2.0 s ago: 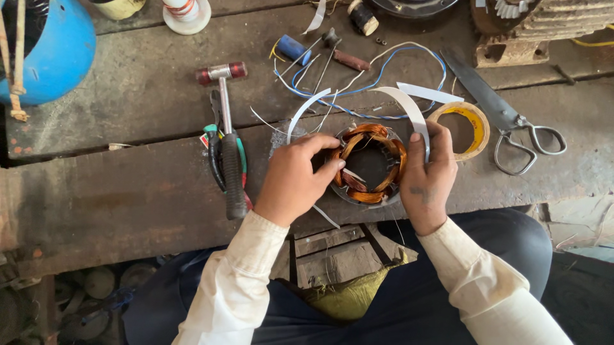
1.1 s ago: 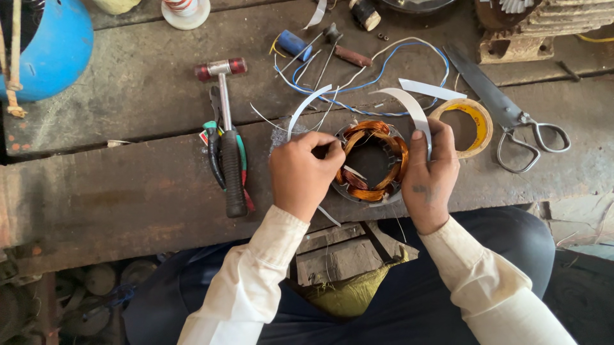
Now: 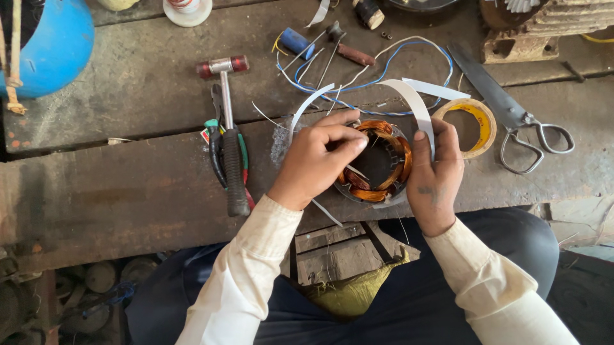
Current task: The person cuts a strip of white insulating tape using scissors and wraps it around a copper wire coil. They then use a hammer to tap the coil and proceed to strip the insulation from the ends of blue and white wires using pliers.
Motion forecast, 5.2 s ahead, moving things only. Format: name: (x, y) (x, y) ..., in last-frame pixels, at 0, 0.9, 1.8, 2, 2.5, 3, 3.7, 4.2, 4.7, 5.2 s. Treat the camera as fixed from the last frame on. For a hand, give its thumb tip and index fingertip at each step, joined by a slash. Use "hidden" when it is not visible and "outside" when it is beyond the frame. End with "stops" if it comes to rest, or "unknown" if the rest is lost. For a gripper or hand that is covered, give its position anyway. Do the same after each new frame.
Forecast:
copper wire coil (round motor stator): (371, 162) (371, 163) (370, 160) (372, 160) (371, 166) (375, 177) (352, 137) (352, 141) (348, 147) (348, 147)
wide white insulating strip: (424, 117) (416, 124) (414, 122) (428, 107) (447, 110) (414, 136) (374, 94) (369, 97) (441, 67) (289, 265)
left hand: (361, 143)/(362, 137) (352, 188)/(349, 122) (356, 177)/(341, 126) (343, 177)/(330, 130) (342, 175)/(333, 146) (345, 170)/(339, 146) (328, 135)/(311, 121) (329, 135)/(311, 121) (306, 123)/(297, 118) (257, 130)/(265, 130)
right hand: (419, 133)/(422, 124) (412, 131)/(407, 119) (412, 130)/(409, 119) (432, 126)/(428, 110) (450, 123)/(450, 106) (423, 139)/(427, 139) (377, 89)/(385, 112) (374, 94)/(376, 104) (450, 88)/(454, 89) (321, 271)/(303, 257)

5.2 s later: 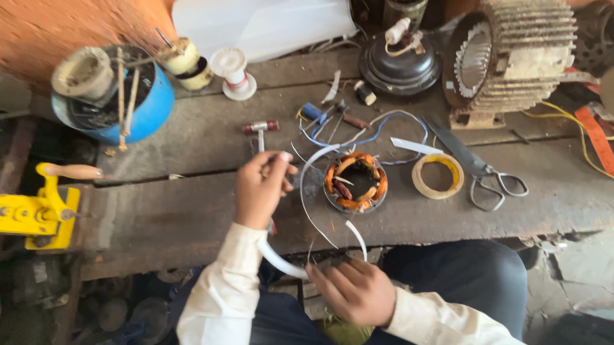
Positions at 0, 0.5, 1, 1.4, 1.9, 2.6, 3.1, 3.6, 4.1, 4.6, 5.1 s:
copper wire coil (round motor stator): (355, 182) (355, 182) (364, 171) (371, 169) stops
wide white insulating strip: (303, 274) (345, 206) (356, 186) (348, 190) (349, 190) (379, 193) (437, 173) (424, 185) (425, 179) (401, 158) (391, 143)
left hand: (286, 156)/(291, 157) (287, 129)/(287, 129) (335, 157)/(334, 151) (344, 158)/(340, 152) (343, 154)/(339, 150) (344, 155)/(337, 151) (354, 163)/(350, 144) (368, 188)/(367, 154) stops
right hand: (330, 284)/(316, 266) (365, 225)/(357, 204) (363, 199)/(361, 177) (352, 203)/(352, 182) (354, 203)/(354, 183) (382, 196)/(375, 182) (381, 197)/(370, 186) (444, 169)/(454, 167) (413, 177)/(410, 191) (402, 160)/(406, 159) (395, 157)/(402, 156)

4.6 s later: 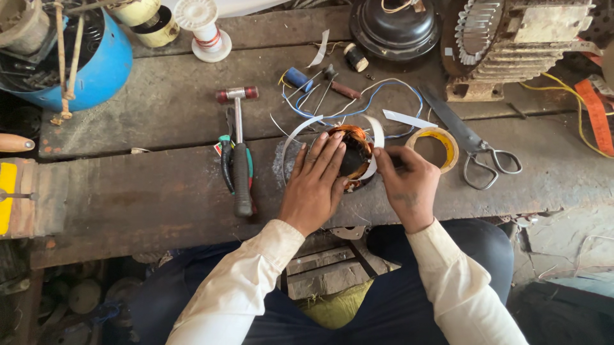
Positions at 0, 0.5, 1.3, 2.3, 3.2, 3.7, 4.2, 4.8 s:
wide white insulating strip: (377, 149) (367, 135) (363, 123) (364, 135) (359, 134) (345, 128) hidden hidden
left hand: (345, 179)/(342, 145) (346, 179)/(342, 144) (349, 182)/(345, 148) (349, 181)/(344, 149) (350, 180)/(344, 147) (350, 181)/(343, 145) (348, 180)/(337, 133) (351, 182)/(337, 134)
right hand: (378, 151)/(382, 150) (372, 148)/(378, 147) (369, 132)/(370, 129) (371, 136)/(370, 127) (370, 138)/(367, 129) (372, 148)/(361, 131) (370, 149)/(379, 114) (353, 159)/(370, 116)

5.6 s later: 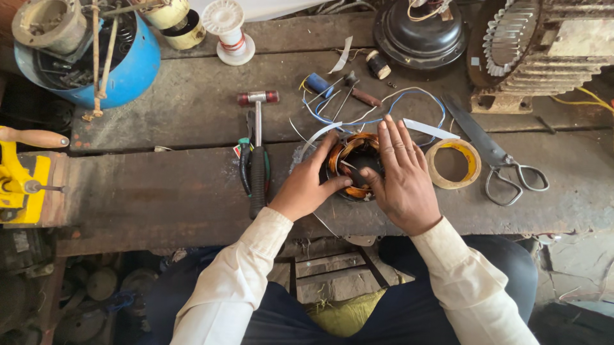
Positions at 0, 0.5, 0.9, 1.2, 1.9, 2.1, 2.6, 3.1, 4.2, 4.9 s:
left hand: (351, 183)/(331, 128) (350, 183)/(331, 126) (352, 183)/(333, 127) (352, 183)/(333, 127) (351, 181)/(334, 129) (353, 182)/(333, 130) (350, 181)/(338, 136) (352, 182)/(338, 137) (350, 197)/(364, 154) (325, 176)/(317, 163)
right hand: (362, 170)/(384, 124) (373, 169)/(377, 128) (369, 202)/(365, 188) (373, 203)/(366, 181) (360, 202)/(354, 184) (360, 202)/(356, 187) (347, 210)/(336, 192) (344, 207)/(347, 197) (391, 198)/(375, 164) (366, 209)/(366, 179)

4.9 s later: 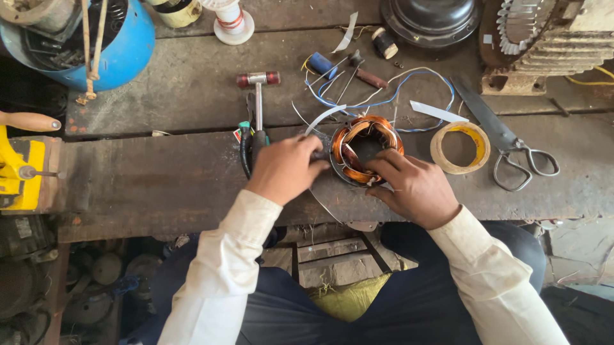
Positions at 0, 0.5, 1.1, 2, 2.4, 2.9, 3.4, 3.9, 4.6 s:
left hand: (327, 164)/(319, 150) (328, 166)/(318, 164) (342, 157)/(341, 152) (264, 116)/(261, 117) (192, 87)/(193, 90) (300, 152)/(295, 145) (360, 215)/(372, 205) (361, 194)/(368, 154) (357, 185)/(357, 165)
right hand: (370, 197)/(370, 166) (368, 197)/(371, 164) (394, 173)/(389, 158) (433, 143)/(425, 137) (518, 172)/(505, 162) (366, 203)/(367, 162) (371, 188)/(372, 161) (370, 189)/(375, 163) (369, 187)/(382, 170)

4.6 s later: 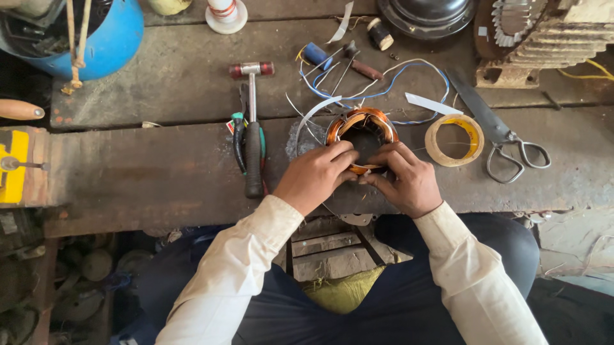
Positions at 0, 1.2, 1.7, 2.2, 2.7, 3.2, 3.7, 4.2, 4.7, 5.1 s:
copper wire coil (round motor stator): (362, 143) (357, 145) (351, 149) (354, 149) (353, 152) (351, 151) stops
left hand: (351, 177)/(352, 157) (348, 182)/(354, 165) (343, 196)/(347, 165) (345, 187)/(343, 167) (348, 184)/(343, 170) (350, 200)/(351, 169) (320, 160)/(324, 161) (267, 122)/(285, 106) (332, 211)/(343, 163) (322, 190)/(334, 161)
right hand: (364, 180)/(377, 162) (432, 140)/(433, 109) (372, 192)/(366, 154) (357, 191)/(364, 166) (356, 181)/(368, 171) (390, 172)/(399, 133) (356, 199)/(351, 163) (347, 218)/(348, 167) (360, 203)/(357, 155) (351, 195)/(355, 171)

